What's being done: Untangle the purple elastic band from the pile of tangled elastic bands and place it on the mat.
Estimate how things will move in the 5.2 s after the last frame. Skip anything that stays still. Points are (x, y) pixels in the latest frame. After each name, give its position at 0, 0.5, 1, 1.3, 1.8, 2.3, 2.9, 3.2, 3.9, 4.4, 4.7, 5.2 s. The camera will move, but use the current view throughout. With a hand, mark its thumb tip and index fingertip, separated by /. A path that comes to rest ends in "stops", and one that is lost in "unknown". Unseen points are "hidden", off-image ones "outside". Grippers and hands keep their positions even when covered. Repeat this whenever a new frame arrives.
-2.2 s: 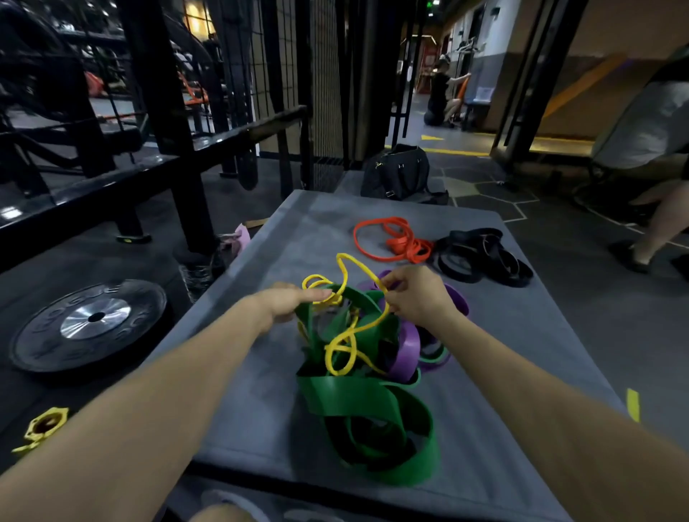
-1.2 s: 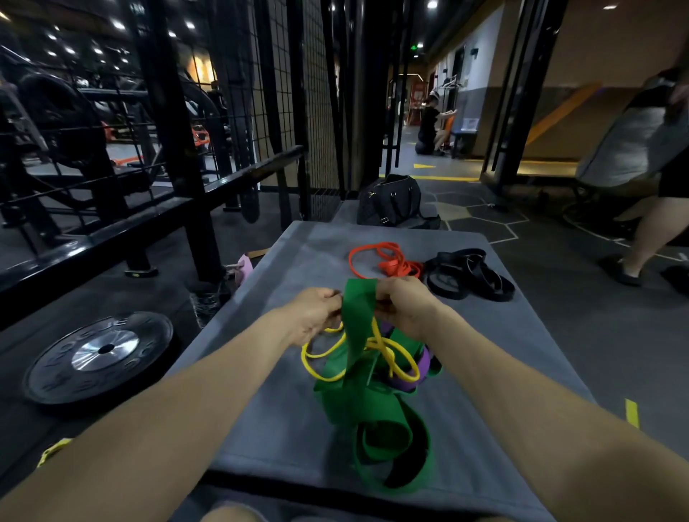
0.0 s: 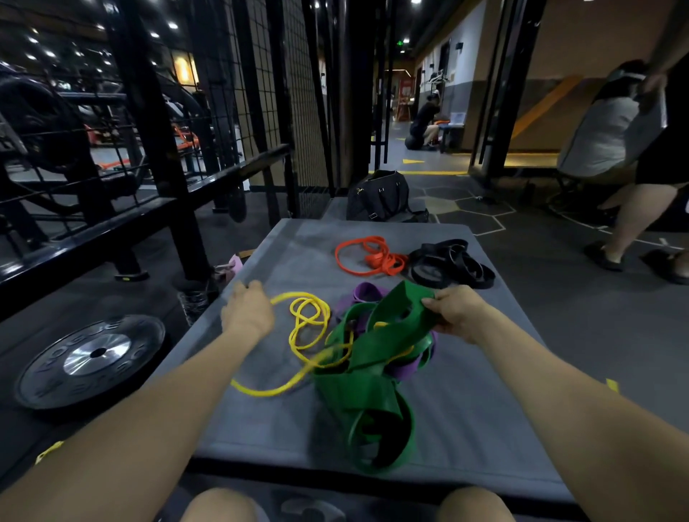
yellow elastic band: (299, 339) (303, 331) (337, 354) (314, 345) (298, 332) (301, 326) (320, 323) (300, 319) (324, 316) (330, 314) (325, 313) (322, 319)
green elastic band: (371, 371) (373, 382) (357, 385) (354, 383) (352, 396) (352, 394) (347, 397) (342, 401) (373, 365) (382, 362) (384, 358) (371, 368)
purple elastic band: (388, 328) (388, 328) (388, 328) (388, 328) (388, 328) (398, 320) (387, 318) (386, 316) (421, 289) (437, 292) (437, 297) (415, 324)
left hand: (260, 301)/(255, 293) (370, 319)/(370, 337) (342, 318)/(344, 319) (302, 296)/(303, 299) (364, 335)/(364, 327) (366, 345)/(345, 319) (329, 318)/(328, 314) (338, 338)/(336, 322) (358, 312)/(367, 307) (412, 311)/(416, 308) (380, 291)/(370, 275) (404, 300)/(367, 296)
right hand: (422, 302)/(430, 307) (418, 321)/(421, 328) (386, 332)/(387, 331) (415, 324)/(417, 333) (410, 349)/(426, 355) (391, 340)/(367, 323) (374, 337)/(375, 331) (346, 317)/(356, 325) (429, 275)/(426, 275) (453, 291)/(444, 287) (439, 288)/(439, 289) (416, 292)/(403, 286)

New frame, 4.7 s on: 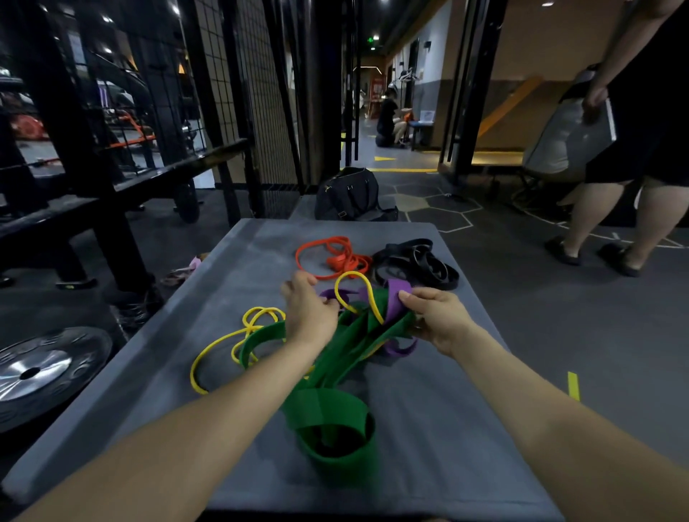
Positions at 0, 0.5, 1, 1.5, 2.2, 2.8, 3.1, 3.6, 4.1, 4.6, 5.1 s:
yellow elastic band: (269, 328) (267, 335) (264, 330) (341, 339) (333, 357) (320, 361) (328, 352) (308, 359) (321, 308) (310, 368) (304, 400)
green elastic band: (336, 377) (323, 388) (315, 387) (310, 382) (298, 389) (293, 381) (286, 373) (272, 361) (268, 307) (256, 336) (270, 374)
purple elastic band: (390, 309) (366, 339) (366, 339) (365, 324) (335, 327) (331, 335) (334, 327) (319, 336) (339, 302) (343, 338) (351, 341)
left hand: (332, 300)/(320, 283) (358, 309)/(321, 305) (343, 317)/(325, 320) (311, 289)/(292, 298) (299, 312)/(290, 316) (298, 283)/(290, 276) (298, 272)/(291, 264) (272, 276)/(267, 247) (301, 211)/(300, 190) (278, 282)/(286, 258) (267, 433)/(278, 387)
right hand: (396, 296)/(395, 297) (370, 301)/(358, 294) (347, 324)/(349, 318) (434, 290)/(436, 290) (354, 334)/(367, 337) (354, 311)/(360, 315) (375, 296)/(378, 297) (373, 295)/(374, 301) (333, 249)/(355, 227) (331, 304)/(336, 271) (359, 356)/(340, 345)

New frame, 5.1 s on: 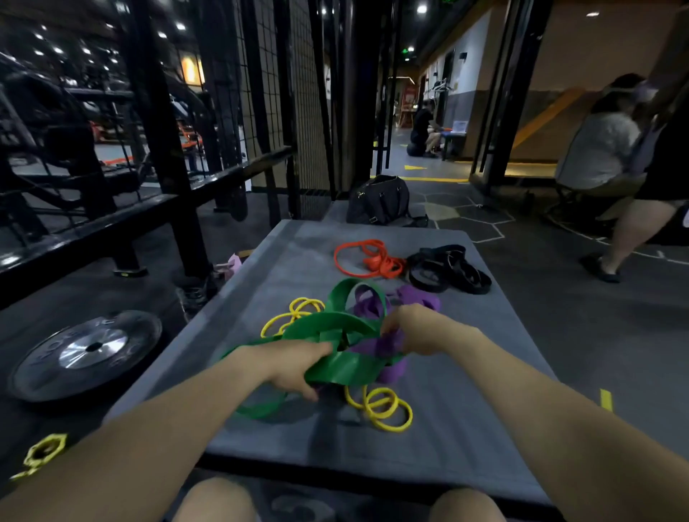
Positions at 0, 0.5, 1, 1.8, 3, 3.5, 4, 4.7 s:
yellow elastic band: (350, 377) (321, 333) (363, 376) (373, 315) (361, 269) (399, 282) (375, 313) (365, 328)
green elastic band: (323, 350) (306, 369) (313, 374) (297, 352) (307, 360) (314, 371) (311, 376) (308, 385)
purple elastic band: (393, 328) (377, 352) (364, 346) stops
left hand: (320, 400)/(328, 363) (360, 379)/(357, 350) (347, 354)/(347, 335) (308, 277)/(299, 272) (356, 158)/(358, 163) (341, 339)/(336, 313) (345, 360)/(333, 353) (319, 315)/(316, 316)
right hand: (400, 341)/(382, 332) (414, 350)/(406, 350) (400, 363)/(394, 350) (428, 225)/(424, 229) (352, 270)/(359, 273) (438, 232)/(436, 235) (415, 288)/(418, 292) (403, 299)/(404, 299)

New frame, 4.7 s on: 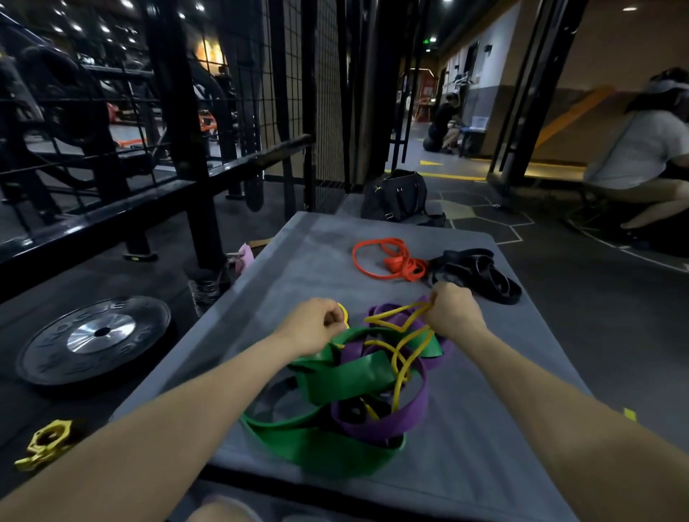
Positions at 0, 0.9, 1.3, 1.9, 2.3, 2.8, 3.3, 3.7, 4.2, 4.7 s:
yellow elastic band: (393, 339) (389, 336) (387, 335) (356, 293) (366, 280) (386, 232) (374, 234) (341, 218) (307, 223) (304, 273)
green elastic band: (328, 398) (328, 398) (328, 398) (322, 365) (341, 358) (353, 348) (345, 349) (340, 344) (358, 331) (354, 348)
purple elastic band: (388, 377) (388, 377) (388, 377) (427, 323) (455, 326) (447, 312) (444, 312) (427, 297) (450, 290) (447, 320)
left hand: (344, 322)/(340, 322) (328, 341)/(336, 332) (322, 350)/(318, 339) (348, 183)/(355, 205) (364, 101)/(378, 120) (387, 216)/(392, 222) (369, 214)/(375, 223) (338, 166)/(351, 174) (289, 181)/(302, 188) (295, 246)/(308, 253)
right hand: (436, 309)/(439, 311) (437, 313)/(438, 320) (444, 318)/(444, 325) (446, 293)/(451, 291) (363, 266)/(383, 277) (431, 167)/(425, 182) (425, 235)/(426, 235) (399, 237)/(388, 234) (464, 222)/(462, 214) (449, 296)/(458, 274)

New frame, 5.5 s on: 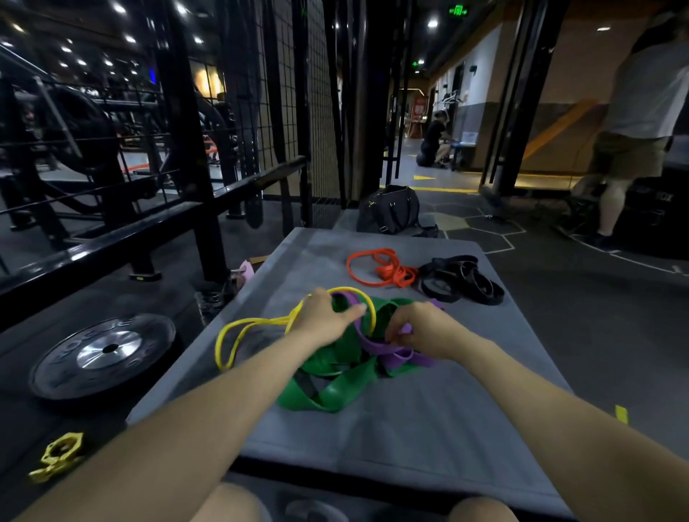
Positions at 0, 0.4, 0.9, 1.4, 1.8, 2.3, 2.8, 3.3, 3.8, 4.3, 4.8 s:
yellow elastic band: (289, 320) (286, 320) (279, 312) (301, 316) (347, 302) (312, 310) (325, 319) (315, 322) (318, 313) (350, 330) (356, 344)
green elastic band: (336, 361) (339, 359) (321, 363) (322, 366) (328, 356) (347, 336) (353, 355) (339, 356) (356, 317) (376, 327) (377, 327)
purple elastic band: (385, 342) (383, 341) (364, 346) (375, 343) (380, 341) (375, 345) (382, 352) (372, 360) (380, 343) (403, 360) (403, 360)
left hand: (362, 305)/(331, 302) (329, 330)/(331, 316) (299, 343)/(316, 324) (333, 305)/(319, 315) (350, 289)/(331, 295) (281, 319)/(267, 328) (326, 315)/(311, 325) (312, 318)/(299, 328) (285, 322)/(275, 329) (361, 317)/(337, 282) (372, 333)/(353, 323)
right hand: (398, 337)/(386, 336) (384, 308)/(375, 284) (340, 339)/(326, 313) (356, 337)/(352, 314) (360, 318)/(365, 302) (409, 311)/(404, 288) (351, 296)/(359, 273) (341, 333)/(358, 312) (382, 264)/(389, 249) (386, 291)/(386, 279) (397, 285)/(394, 274)

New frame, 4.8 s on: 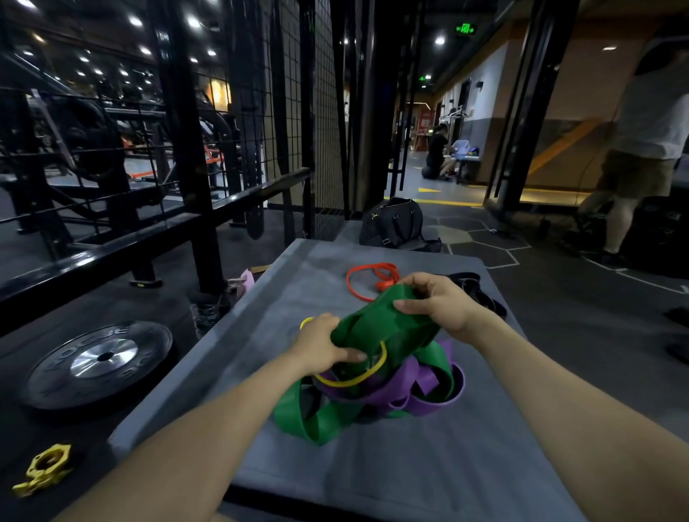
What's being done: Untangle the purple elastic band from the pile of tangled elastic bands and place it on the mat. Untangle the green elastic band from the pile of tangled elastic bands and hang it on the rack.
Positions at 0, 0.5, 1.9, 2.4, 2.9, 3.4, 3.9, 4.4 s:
yellow elastic band: (350, 366) (334, 336) (339, 355) (335, 363) (322, 368) (345, 350) (334, 353) (338, 352)
green elastic band: (371, 350) (356, 331) (381, 400) (383, 401) (376, 390) (388, 352) (417, 359) (434, 410)
purple elastic band: (401, 385) (381, 373) (354, 411) (347, 415) (332, 412) (339, 384) (337, 386) (362, 388)
left hand: (367, 355)/(347, 344) (353, 278)/(330, 282) (344, 346)/(341, 331) (345, 347)/(336, 335) (315, 346)/(304, 343) (300, 318)/(292, 329) (304, 314)/(290, 323) (301, 317)/(312, 314)
right hand: (393, 306)/(391, 294) (391, 267)/(395, 268) (363, 404)/(361, 360) (366, 375)/(362, 364) (356, 373)/(360, 354) (399, 318)/(399, 306) (442, 311)/(446, 303) (405, 348)/(407, 329)

